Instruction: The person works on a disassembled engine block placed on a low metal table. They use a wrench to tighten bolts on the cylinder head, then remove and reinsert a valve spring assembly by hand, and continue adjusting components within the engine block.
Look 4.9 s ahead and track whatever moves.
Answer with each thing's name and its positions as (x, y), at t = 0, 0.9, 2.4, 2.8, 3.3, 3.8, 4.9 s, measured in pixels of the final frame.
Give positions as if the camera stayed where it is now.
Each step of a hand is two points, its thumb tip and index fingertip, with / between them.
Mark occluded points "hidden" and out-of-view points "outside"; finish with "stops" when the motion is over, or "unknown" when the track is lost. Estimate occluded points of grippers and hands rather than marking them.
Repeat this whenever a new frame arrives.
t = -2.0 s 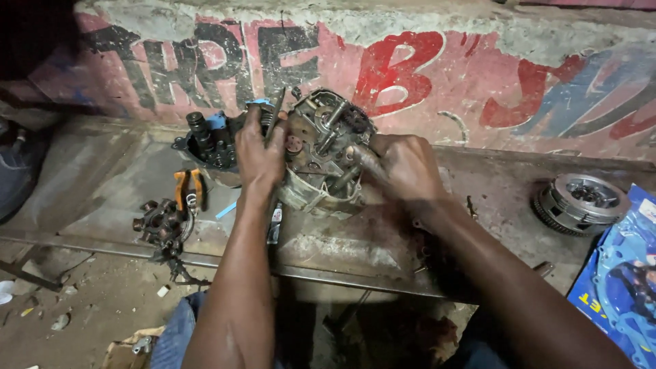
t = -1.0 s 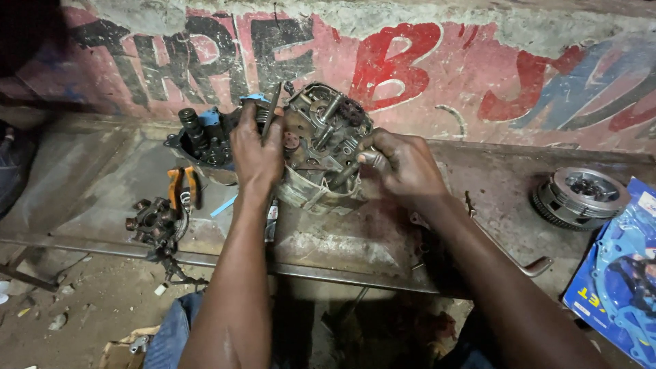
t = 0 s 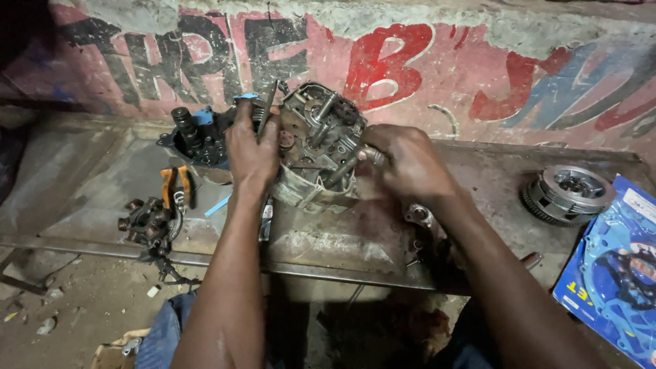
left hand: (273, 117)/(264, 119) (273, 120)/(259, 116) (274, 117)/(252, 108) (274, 117)/(249, 106) stops
right hand: (365, 161)/(366, 156) (361, 143)/(375, 157) (364, 157)/(366, 146) (364, 150)/(372, 148) (368, 152)/(383, 153) (369, 153)/(375, 156) (363, 155)/(367, 151)

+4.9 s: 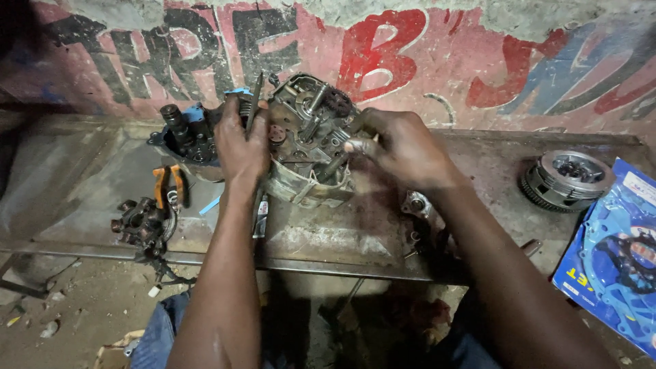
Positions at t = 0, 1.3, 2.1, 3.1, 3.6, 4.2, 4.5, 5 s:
long thin metal rod tool: (253, 105) (243, 98) (257, 103) (336, 190) (366, 222) (355, 231) (353, 229) (349, 225)
steel coil spring: (245, 108) (235, 104) (247, 109) (311, 158) (396, 190) stops
left hand: (265, 108)/(237, 98) (254, 105)/(246, 105) (263, 110)/(251, 105) (336, 174)/(328, 152) (384, 214)/(378, 201) (398, 214)/(387, 189) (372, 247)/(372, 226) (281, 133)/(244, 140)
right hand: (355, 147)/(359, 142) (352, 141)/(367, 148) (354, 140)/(370, 149) (377, 181)/(378, 183) (389, 152)/(392, 157) (381, 142)/(384, 119) (349, 146)/(347, 132) (348, 107)/(341, 129)

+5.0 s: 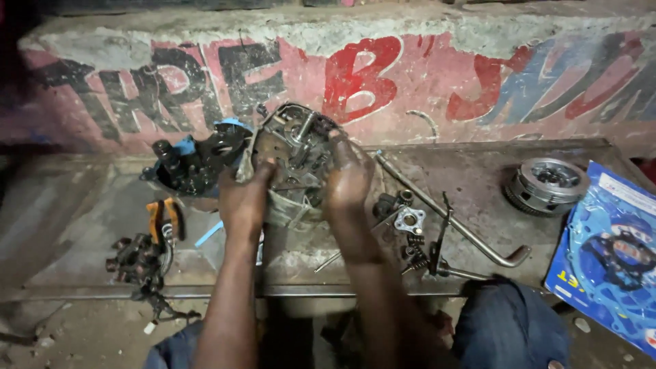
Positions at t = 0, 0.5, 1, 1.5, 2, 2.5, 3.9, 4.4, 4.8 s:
open engine crankcase: (296, 162) (289, 156) (287, 151) (291, 157) (291, 157) (286, 156) (293, 155) stops
splined steel kick-start shaft: (329, 181) (323, 181) (317, 181) (323, 182) (323, 183) (317, 188) (320, 187) stops
left hand: (273, 156)/(237, 163) (277, 158)/(241, 156) (275, 158)/(240, 157) (273, 157)/(238, 157) (273, 157)/(239, 157) (275, 158)/(240, 157) (276, 156)/(239, 159) (301, 182)/(254, 197) (302, 175)/(245, 187)
right hand: (336, 128)/(331, 149) (329, 140)/(341, 164) (338, 133)/(328, 137) (334, 162)/(332, 152) (326, 160)/(337, 160) (334, 131)/(318, 140) (353, 151)/(339, 165) (331, 133)/(337, 171) (336, 127)/(336, 163)

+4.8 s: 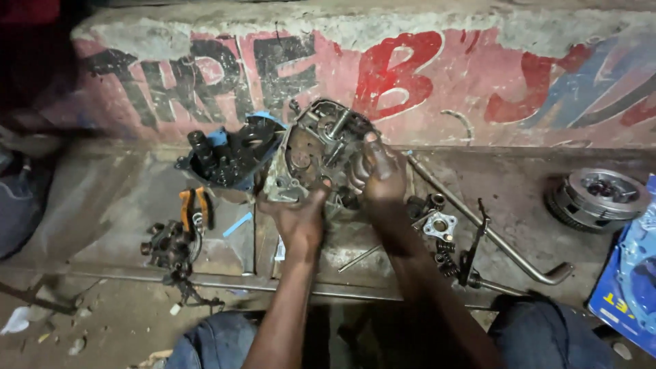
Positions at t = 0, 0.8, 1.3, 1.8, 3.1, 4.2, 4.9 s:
steel coil spring: (415, 206) hidden hidden hidden (406, 175) (394, 179) (383, 173)
splined steel kick-start shaft: (351, 195) (355, 197) (354, 198) (368, 185) stops
left hand: (330, 182)/(272, 191) (327, 189)/(273, 198) (327, 189)/(273, 199) (311, 182)/(270, 205) (356, 193)/(355, 184) (401, 198)/(385, 168) (364, 188)/(365, 171)
right hand: (367, 135)/(366, 172) (387, 164)/(368, 176) (387, 168)/(371, 172) (413, 145)/(406, 135) (416, 178)/(417, 169) (406, 180)/(403, 154) (395, 169)/(383, 150)

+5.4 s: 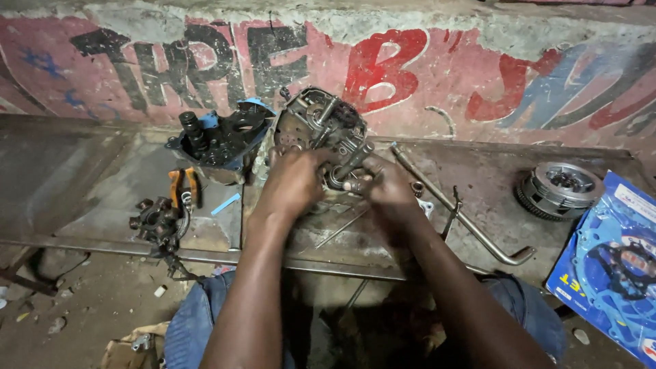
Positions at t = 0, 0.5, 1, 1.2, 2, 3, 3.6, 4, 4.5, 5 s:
open engine crankcase: (313, 144) (315, 139) (314, 138) (314, 138) (318, 137) (329, 136) (327, 138) (324, 136) (322, 138) (336, 137)
left hand: (325, 178)/(334, 171) (326, 170)/(336, 164) (322, 164)/(332, 160) (319, 161)/(331, 161) (324, 166)/(331, 162) (325, 155)/(326, 164) (327, 165)/(325, 172) (322, 157)/(323, 166) (324, 171)/(328, 166) (318, 169)/(324, 166)
right hand: (337, 189)/(338, 171) (342, 186)/(339, 173) (357, 184)/(354, 172) (358, 188)/(356, 175) (344, 191)/(353, 176) (354, 176)/(357, 171) (355, 185)/(357, 180) (347, 179)/(354, 176) (353, 183)/(360, 169) (358, 181)/(362, 169)

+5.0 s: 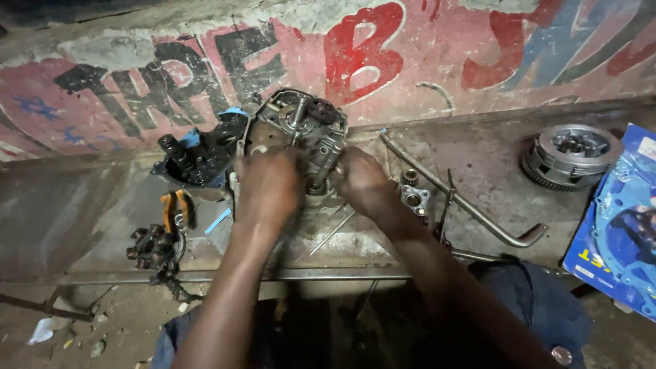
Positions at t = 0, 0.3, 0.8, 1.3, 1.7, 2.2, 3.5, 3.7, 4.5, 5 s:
long thin metal rod tool: (346, 219) (346, 219) (346, 219) (368, 179) (356, 190) (349, 198) (372, 155) (390, 135) (387, 175) (335, 211)
left hand: (287, 179)/(295, 173) (300, 186)/(301, 182) (287, 176)/(290, 177) (282, 179)/(293, 195) (291, 186)/(291, 182) (296, 190)/(295, 183) (291, 176)/(295, 181) stops
right hand: (337, 182)/(342, 167) (370, 173)/(363, 156) (365, 206)/(364, 206) (387, 183)/(369, 189) (375, 214)/(374, 202) (366, 204)/(368, 206) (361, 184)/(361, 195) (358, 155)/(363, 169) (365, 180)/(364, 189) (338, 227)/(331, 216)

